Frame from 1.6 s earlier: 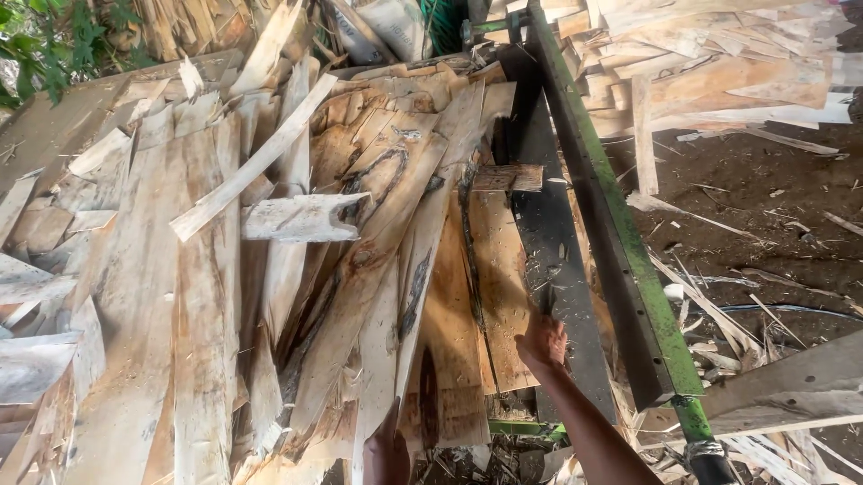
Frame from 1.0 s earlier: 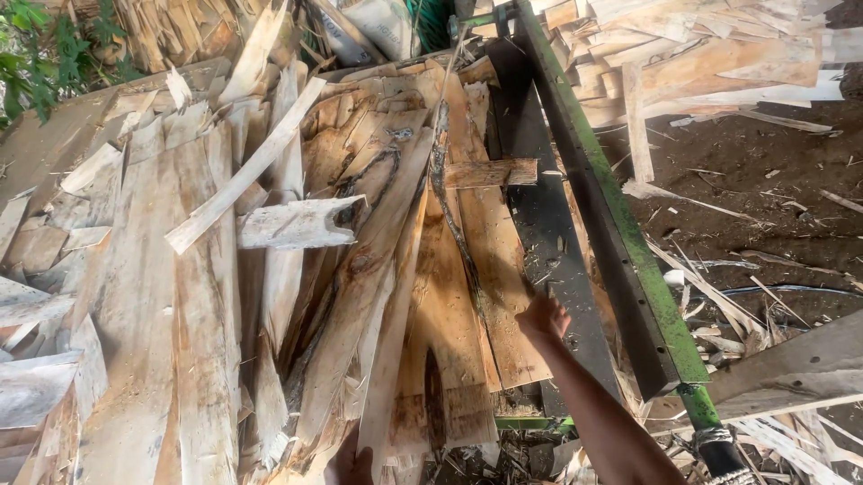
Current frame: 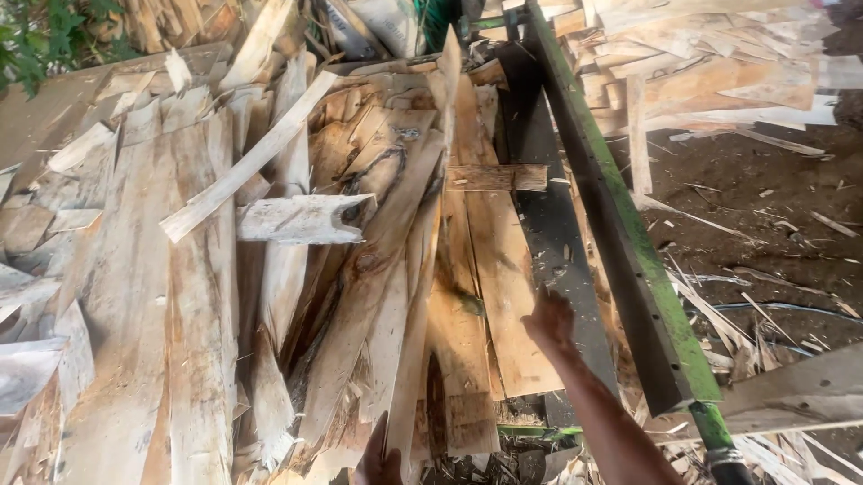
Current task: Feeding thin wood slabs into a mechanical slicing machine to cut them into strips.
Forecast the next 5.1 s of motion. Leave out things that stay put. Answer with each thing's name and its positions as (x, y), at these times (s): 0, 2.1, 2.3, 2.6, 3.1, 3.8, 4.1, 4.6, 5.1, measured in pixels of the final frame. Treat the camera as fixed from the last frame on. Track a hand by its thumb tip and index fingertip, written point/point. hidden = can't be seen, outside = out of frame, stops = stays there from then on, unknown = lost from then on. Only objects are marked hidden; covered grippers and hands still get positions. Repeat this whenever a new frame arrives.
bunch of thin wood veneer sheets: (369, 276) (377, 269) (386, 286) (388, 290) (398, 278) (439, 282) (450, 291) (447, 287) (472, 285)
dark narrow bark strip: hidden hidden hidden hidden hidden (369, 406) (369, 406) (369, 406) (410, 329)
right hand: (519, 321)/(539, 291) (441, 316)/(464, 299) (459, 341)/(467, 299) (462, 323)/(479, 287) (427, 367)/(433, 339) (464, 386)/(456, 362) (443, 410)/(455, 364) (471, 398)/(484, 353) (531, 380)/(537, 353)

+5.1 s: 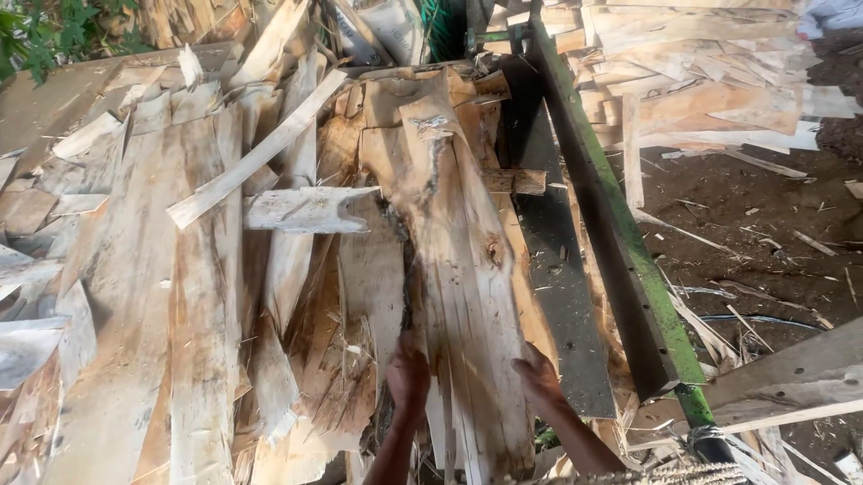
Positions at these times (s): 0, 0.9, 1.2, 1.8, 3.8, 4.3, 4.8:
bunch of thin wood veneer sheets: (461, 276) (459, 284) (460, 279) (468, 282) (505, 288) (513, 285) (514, 279)
dark narrow bark strip: (407, 296) (320, 334) (399, 246) (697, 246) hidden hidden hidden
left hand: (424, 346)/(407, 334) (250, 293)/(252, 298) (394, 190)/(395, 181) (473, 356)/(437, 334) (506, 393)/(504, 389) (512, 382)/(515, 379) (518, 366)/(518, 362)
right hand: (514, 364)/(521, 341) (517, 369)/(524, 361) (513, 384)/(527, 357) (523, 381)/(529, 358) unknown

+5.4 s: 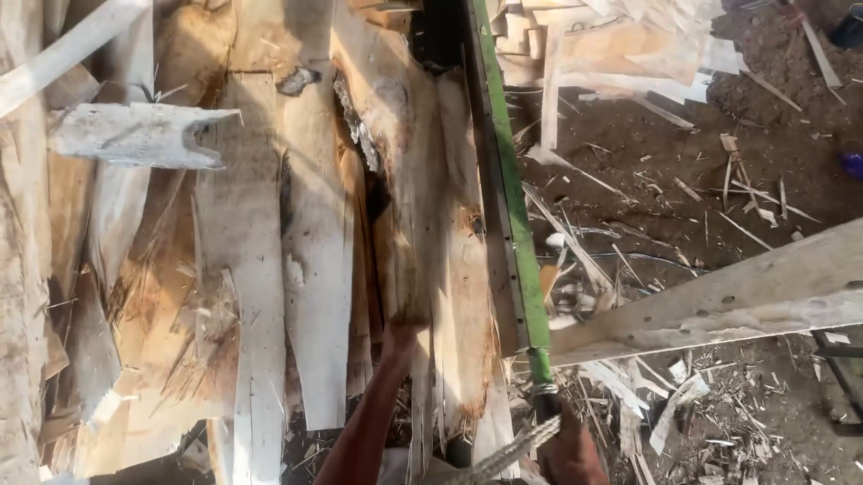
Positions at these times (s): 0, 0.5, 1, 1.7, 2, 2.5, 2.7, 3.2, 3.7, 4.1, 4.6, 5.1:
green cutter blade lever with black handle: (510, 195) (547, 192) (547, 192) (547, 192) (547, 192) (546, 184) (546, 181) (545, 176) (542, 182) (536, 182) stops
bunch of thin wood veneer sheets: (429, 229) (430, 236) (425, 239) (430, 145) (426, 217) (431, 224) (425, 222) (433, 222) (445, 237) stops
left hand: (423, 321)/(427, 318) (407, 331)/(402, 329) (408, 340)/(411, 331) (456, 298)/(483, 280) (390, 307)/(413, 303) (428, 312)/(404, 285) (413, 306)/(412, 286) (413, 306)/(408, 294) (422, 311)/(396, 273) (438, 299)/(427, 278) (424, 296)/(404, 277) (427, 291)/(404, 269)
right hand: (537, 426)/(538, 400) (551, 417)/(517, 403) (462, 379)/(470, 349) (438, 371)/(440, 330) (420, 385)/(437, 341) unknown

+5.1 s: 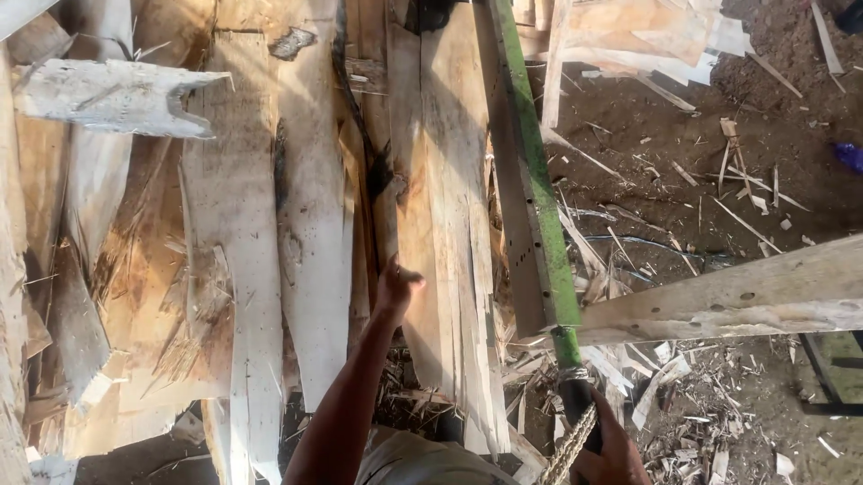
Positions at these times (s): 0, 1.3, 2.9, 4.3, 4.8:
green cutter blade lever with black handle: (534, 168) (526, 190) hidden (537, 201) (533, 199)
bunch of thin wood veneer sheets: (442, 216) (438, 227) (299, 166) (276, 265) (243, 270)
left hand: (418, 275)/(395, 252) (420, 238)/(417, 239) (363, 237)/(359, 233) (405, 293)/(376, 295) (392, 290)/(379, 285)
right hand: (576, 443)/(584, 385) (563, 456)/(567, 415) unknown

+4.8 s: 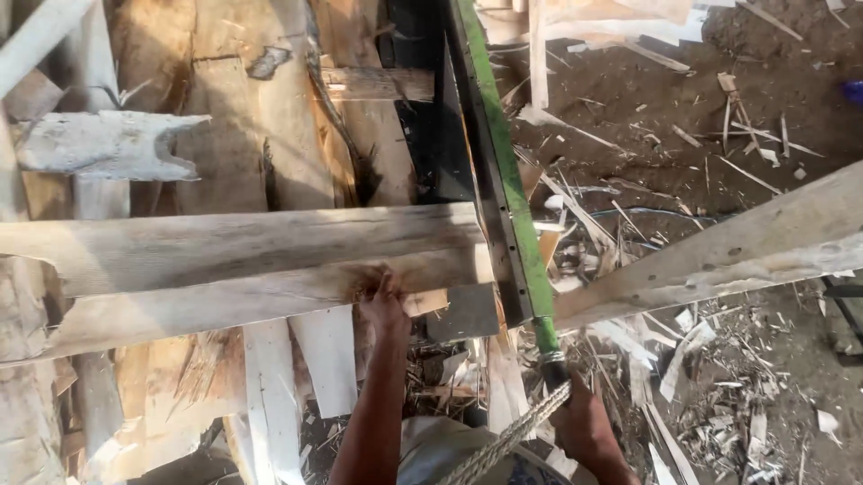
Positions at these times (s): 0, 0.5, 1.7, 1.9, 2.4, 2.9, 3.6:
green cutter blade lever with black handle: (504, 168) (515, 170) (521, 169) (521, 169) (521, 169) (521, 169) (553, 174)
bunch of thin wood veneer sheets: (249, 272) (208, 169) (273, 281) (176, 323) outside (411, 216) (443, 216)
left hand: (391, 277)/(380, 275) (387, 290)/(385, 297) (208, 340)/(211, 310) (22, 405)/(50, 363) outside (385, 330)/(383, 304) (433, 308)/(422, 286)
right hand: (557, 412)/(566, 372) (556, 408)/(563, 374) (486, 405)/(500, 354) (396, 321)/(433, 256) (322, 254)/(325, 253) (448, 285)/(471, 258) (605, 433)/(602, 373)

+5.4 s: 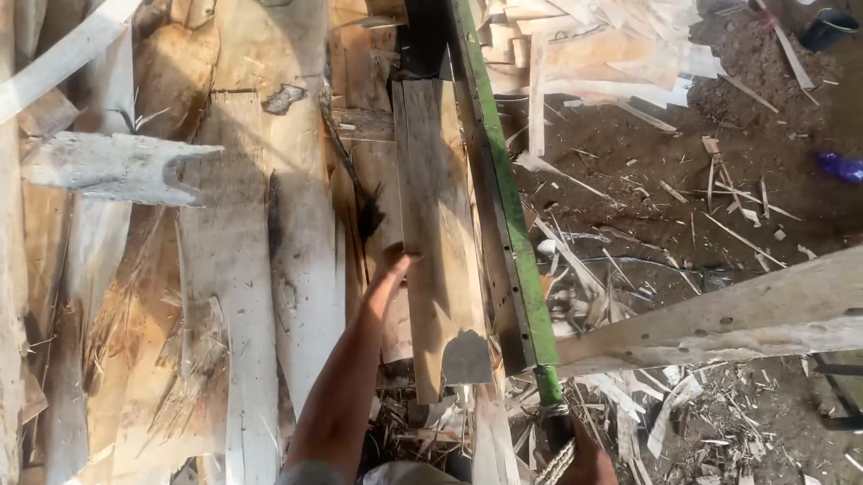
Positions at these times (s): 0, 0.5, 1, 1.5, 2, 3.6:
bunch of thin wood veneer sheets: (440, 229) (309, 142) (273, 286) (287, 291) (285, 283) (34, 463)
left hand: (420, 248)/(411, 246) (373, 240)/(378, 233) (406, 297)/(408, 297) (396, 301)/(380, 306) (394, 304)/(383, 307) outside

